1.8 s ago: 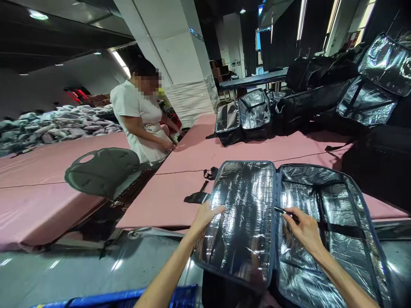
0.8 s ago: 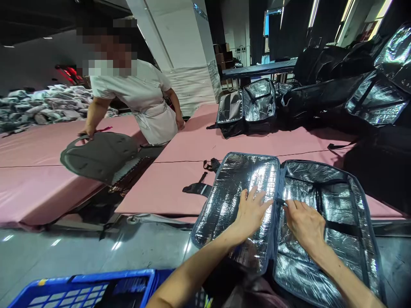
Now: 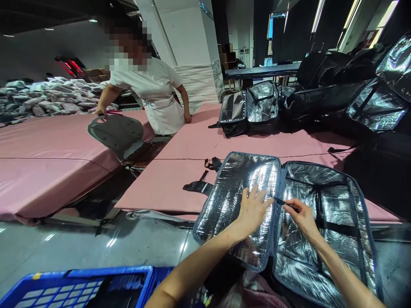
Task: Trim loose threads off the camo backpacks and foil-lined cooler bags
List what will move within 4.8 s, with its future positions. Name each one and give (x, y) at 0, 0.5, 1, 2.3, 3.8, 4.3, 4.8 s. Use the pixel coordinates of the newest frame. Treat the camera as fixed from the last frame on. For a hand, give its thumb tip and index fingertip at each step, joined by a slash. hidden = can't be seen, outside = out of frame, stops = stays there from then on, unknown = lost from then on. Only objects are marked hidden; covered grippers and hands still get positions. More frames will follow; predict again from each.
camo backpack with foil lining: (281, 227) (283, 226) (284, 227) (284, 229) (276, 197) (276, 203) (277, 210)
black thread snips: (285, 204) (284, 204) (287, 201) (283, 206) hidden hidden (295, 191)
left hand: (264, 207)/(274, 201) (276, 200)/(274, 201) (273, 198)/(273, 200) (270, 202)/(272, 205) (283, 195)/(283, 196) unknown

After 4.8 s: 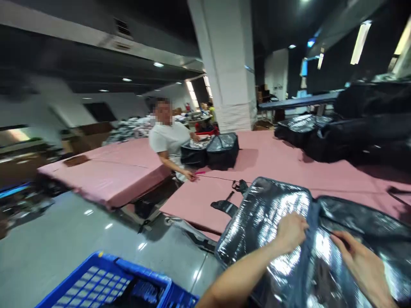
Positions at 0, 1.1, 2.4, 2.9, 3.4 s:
camo backpack with foil lining: (308, 255) (321, 283) (289, 233) (309, 257) (342, 302)
black thread snips: (334, 235) (341, 236) (263, 170) (295, 198) outside
left hand: (304, 227)/(307, 230) (317, 248)/(312, 260) (217, 243)/(220, 253) (244, 211)/(242, 215) (304, 166)/(300, 166)
right hand: (330, 241)/(331, 240) (339, 234)/(334, 232) (257, 171)/(260, 174) unknown

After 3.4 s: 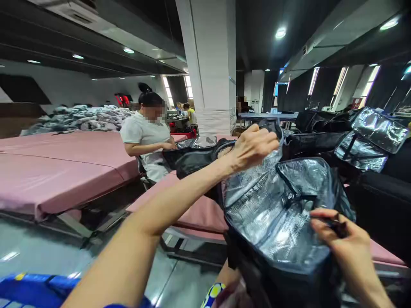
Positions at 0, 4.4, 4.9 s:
camo backpack with foil lining: (286, 218) (264, 221) (259, 229)
black thread snips: (333, 224) (273, 224) (286, 229)
left hand: (269, 148)/(268, 151) (275, 222)/(275, 217) (260, 212)/(263, 213)
right hand: (318, 226)/(317, 221) (276, 219)/(276, 221) (286, 231)/(285, 217)

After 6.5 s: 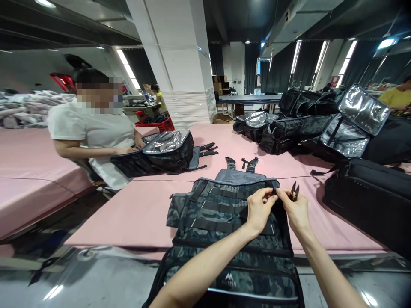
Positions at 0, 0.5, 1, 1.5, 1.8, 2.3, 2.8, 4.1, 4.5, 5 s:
camo backpack with foil lining: (230, 244) (230, 241) (229, 241) (230, 241) (230, 241) (232, 233) (232, 236) (230, 240) stops
black thread snips: (294, 193) (286, 195) (284, 194) (286, 192) (289, 189) (288, 183) (282, 182) (287, 199) stops
left hand: (277, 197)/(276, 192) (269, 192)/(264, 194) (269, 194)/(267, 198) (270, 194)/(266, 199) (270, 193)/(266, 197) (273, 183)/(274, 176) (275, 183)/(274, 182) (272, 208)/(275, 204) stops
right hand: (279, 190)/(277, 193) (281, 196)/(283, 192) (282, 196)/(282, 192) (282, 195)/(281, 192) (282, 192)/(281, 188) (276, 182)/(274, 188) (284, 185)/(284, 182) (283, 203)/(284, 194) (286, 204)/(288, 201) (286, 204)/(288, 202)

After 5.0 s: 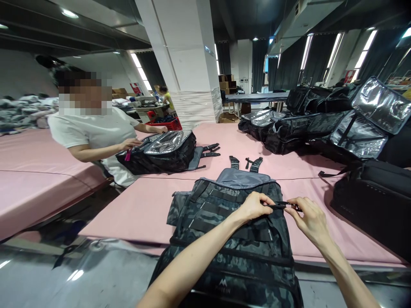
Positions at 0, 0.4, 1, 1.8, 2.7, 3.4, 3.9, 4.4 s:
camo backpack with foil lining: (227, 243) (228, 243) (228, 244) (228, 245) (228, 247) (228, 244) (230, 237) (222, 234)
black thread snips: (289, 205) (289, 205) (288, 205) (290, 209) (301, 209) (245, 201) (209, 195) (198, 195)
left hand: (272, 212)/(275, 208) (272, 212)/(275, 209) (272, 211)/(275, 208) (272, 212)/(275, 209) (276, 195)/(277, 197) (251, 244)/(252, 251) (192, 201)/(196, 194) (187, 201)/(192, 197)

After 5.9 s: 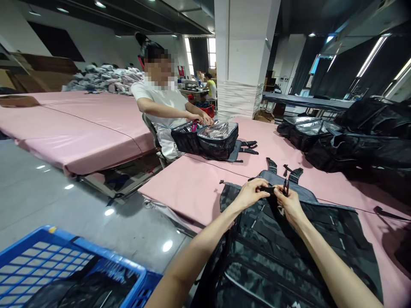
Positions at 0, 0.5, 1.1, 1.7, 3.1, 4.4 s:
black thread snips: (286, 187) (280, 191) (280, 193) (280, 193) (271, 186) (261, 199)
left hand: (268, 194)/(270, 190) (265, 191)/(269, 189) (263, 190)/(269, 188) (264, 191)/(269, 188) (255, 186)/(262, 183) (251, 193)/(252, 195)
right hand: (273, 189)/(272, 190) (280, 191)/(282, 188) (280, 192)/(282, 190) (279, 193)/(281, 191) (261, 193)/(268, 196) (262, 199)/(261, 198)

